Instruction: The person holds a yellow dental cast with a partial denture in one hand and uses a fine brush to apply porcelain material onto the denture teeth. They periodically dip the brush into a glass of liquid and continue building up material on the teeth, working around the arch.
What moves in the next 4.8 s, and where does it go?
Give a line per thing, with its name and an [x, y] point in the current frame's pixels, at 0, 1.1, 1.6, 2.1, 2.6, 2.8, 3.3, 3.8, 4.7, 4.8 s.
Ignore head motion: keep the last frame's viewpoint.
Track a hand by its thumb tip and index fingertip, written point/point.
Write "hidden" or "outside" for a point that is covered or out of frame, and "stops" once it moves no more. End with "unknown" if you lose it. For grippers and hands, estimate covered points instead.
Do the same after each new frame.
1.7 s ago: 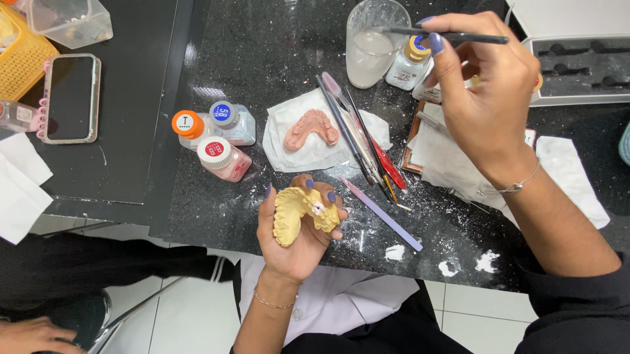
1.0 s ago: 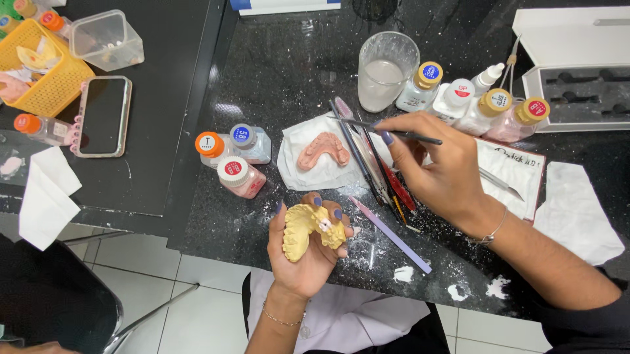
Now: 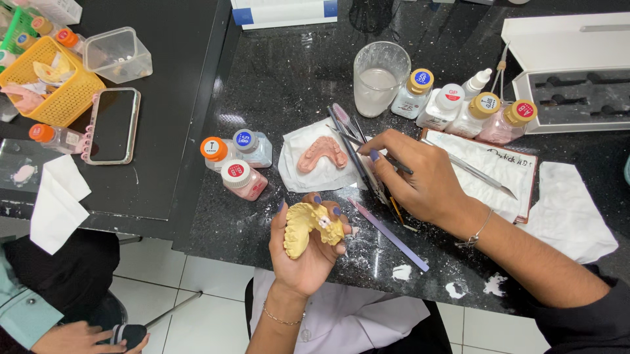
long black-handled fine brush: [366, 148] [450, 72] [420, 78] [424, 77] [367, 135] [366, 135] [368, 144] [419, 155] [428, 171] [429, 201]
right hand: [376, 159]/[366, 149] [457, 75]/[448, 70] [423, 84]/[425, 81] [427, 83]/[425, 74] [371, 139]/[370, 129] [374, 143]/[370, 131] [371, 151]/[363, 140] [402, 147]/[426, 141] [402, 181]/[412, 160] [388, 199]/[410, 190]

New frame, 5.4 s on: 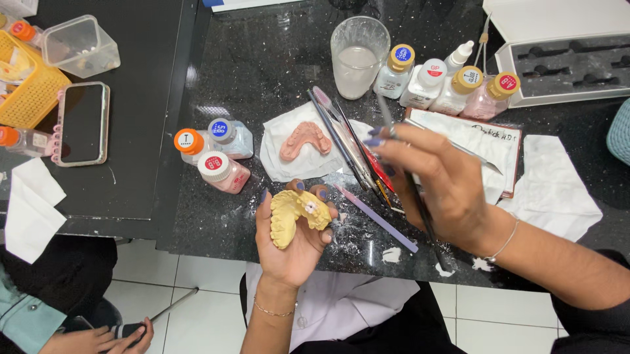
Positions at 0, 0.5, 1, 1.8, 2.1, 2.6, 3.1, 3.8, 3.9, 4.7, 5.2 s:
yellow dental cast: [296, 211] [293, 216] [293, 215] [294, 214] [306, 223] [309, 223] [316, 219] [321, 213] [319, 212] [315, 215] [311, 217]
long black-handled fine brush: [412, 185] [432, 202] [394, 209] [462, 196] [485, 195] [482, 207] [484, 210] [449, 237] [445, 242] [450, 244] [464, 274]
left hand: [265, 193]/[300, 187] [261, 199]/[293, 191] [260, 198]/[294, 191] [262, 196]/[295, 188] [274, 201]/[316, 187] [280, 198]/[326, 186] [286, 197]/[327, 183] [299, 225]/[318, 173] [302, 230]/[317, 176] [282, 212]/[320, 187] [277, 194]/[338, 173]
right hand: [393, 165]/[388, 145] [393, 175]/[390, 164] [389, 179]/[380, 171] [392, 178]/[387, 166] [402, 186]/[399, 178] [398, 199]/[396, 188] [403, 200]/[400, 191] [397, 215]/[384, 203] [400, 226]/[385, 208] [398, 219]/[404, 207] [397, 238]/[398, 234]

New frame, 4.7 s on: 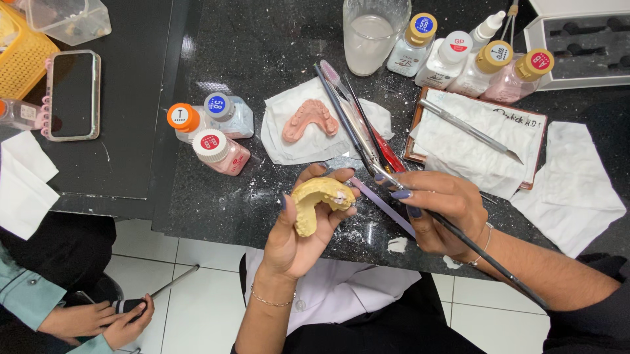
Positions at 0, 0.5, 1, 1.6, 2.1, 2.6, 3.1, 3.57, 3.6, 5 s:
long black-handled fine brush: [459, 234] [471, 265] [453, 263] [461, 272] [464, 273] [458, 268] [467, 276] [462, 275] [462, 276] [442, 254]
left hand: [283, 195]/[323, 170] [279, 176]/[343, 156] [273, 195]/[348, 162] [284, 195]/[347, 160] [286, 194]/[349, 161] [287, 198]/[348, 161] [287, 198]/[349, 162] [285, 198]/[347, 161] [285, 198]/[347, 161] [286, 201]/[322, 152]
right hand: [404, 206]/[412, 193] [402, 225]/[404, 222] [396, 241]/[397, 233] [386, 245]/[384, 237] [387, 245]/[384, 237] [386, 241]/[384, 235] [395, 243]/[387, 238] [390, 244]/[384, 239] [390, 245]/[384, 240] [394, 231]/[389, 220]

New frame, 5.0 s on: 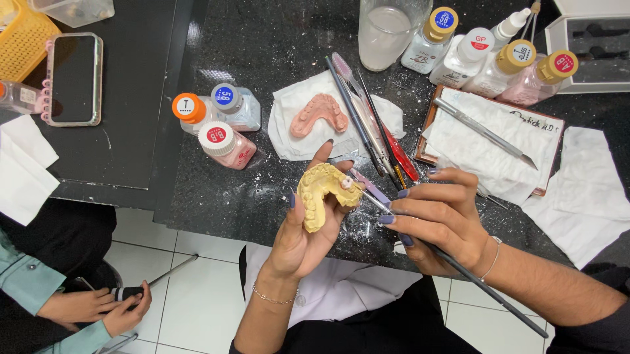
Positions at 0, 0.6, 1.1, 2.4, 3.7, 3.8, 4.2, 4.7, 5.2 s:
yellow dental cast: [323, 192] [327, 186] [342, 204] [347, 205] stops
long black-handled fine brush: [448, 258] [445, 253] [462, 263] [457, 258] [465, 264] [457, 260] [467, 265] [463, 264] [461, 265]
left hand: [291, 197]/[328, 148] [305, 198]/[330, 149] [348, 233]/[328, 141] [357, 237]/[336, 143] [354, 239]/[343, 149] [355, 238]/[342, 150] [353, 240]/[344, 151] stops
right hand: [399, 232]/[395, 221] [396, 221]/[393, 208] [399, 227]/[393, 211] [394, 221]/[390, 209] [398, 225]/[392, 214] stops

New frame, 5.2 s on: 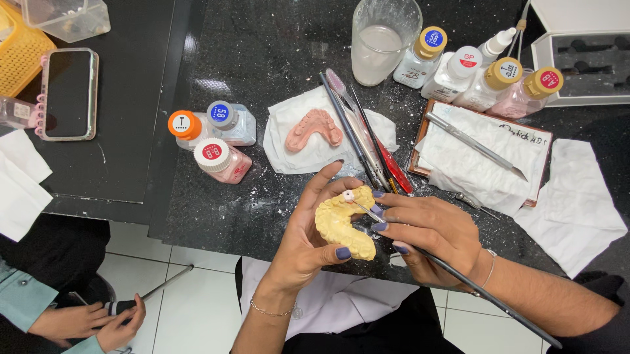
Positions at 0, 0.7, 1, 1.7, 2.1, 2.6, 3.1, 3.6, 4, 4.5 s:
long black-handled fine brush: [457, 275] [465, 277] [467, 276] [467, 272] [468, 271] [469, 271] [477, 276] [464, 281] [450, 282] [448, 282]
left hand: [347, 254]/[339, 165] [348, 253]/[341, 166] [349, 253]/[342, 168] [353, 257]/[342, 165] [356, 259]/[340, 163] [359, 260]/[343, 165] [359, 262]/[343, 164] [357, 262]/[343, 165] stops
right hand: [393, 235]/[389, 224] [397, 235]/[389, 225] [400, 238]/[395, 226] [404, 235]/[396, 223] [406, 234]/[399, 225] [406, 234]/[398, 225] [407, 240]/[401, 228] [396, 245]/[393, 234] [392, 243]/[384, 234] [389, 242]/[385, 235]

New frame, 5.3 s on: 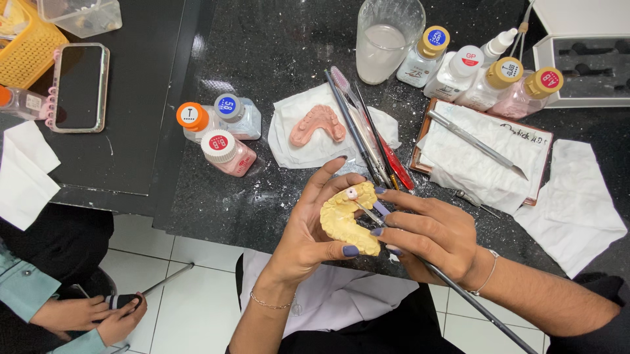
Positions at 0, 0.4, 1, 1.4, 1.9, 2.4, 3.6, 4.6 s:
long black-handled fine brush: [445, 278] [444, 279] [448, 279] [450, 278] [451, 276] [454, 276] [453, 270] [457, 271]
left hand: [355, 253]/[343, 160] [356, 255]/[344, 162] [355, 255]/[344, 160] [353, 255]/[343, 163] [352, 253]/[344, 164] [349, 253]/[345, 166] [344, 245]/[342, 165] [343, 249]/[345, 167]
right hand: [389, 234]/[382, 228] [391, 238]/[384, 231] [394, 241]/[388, 232] [398, 245]/[393, 233] [401, 247]/[399, 234] [402, 242]/[399, 231] [406, 230]/[401, 226] [405, 233]/[401, 225]

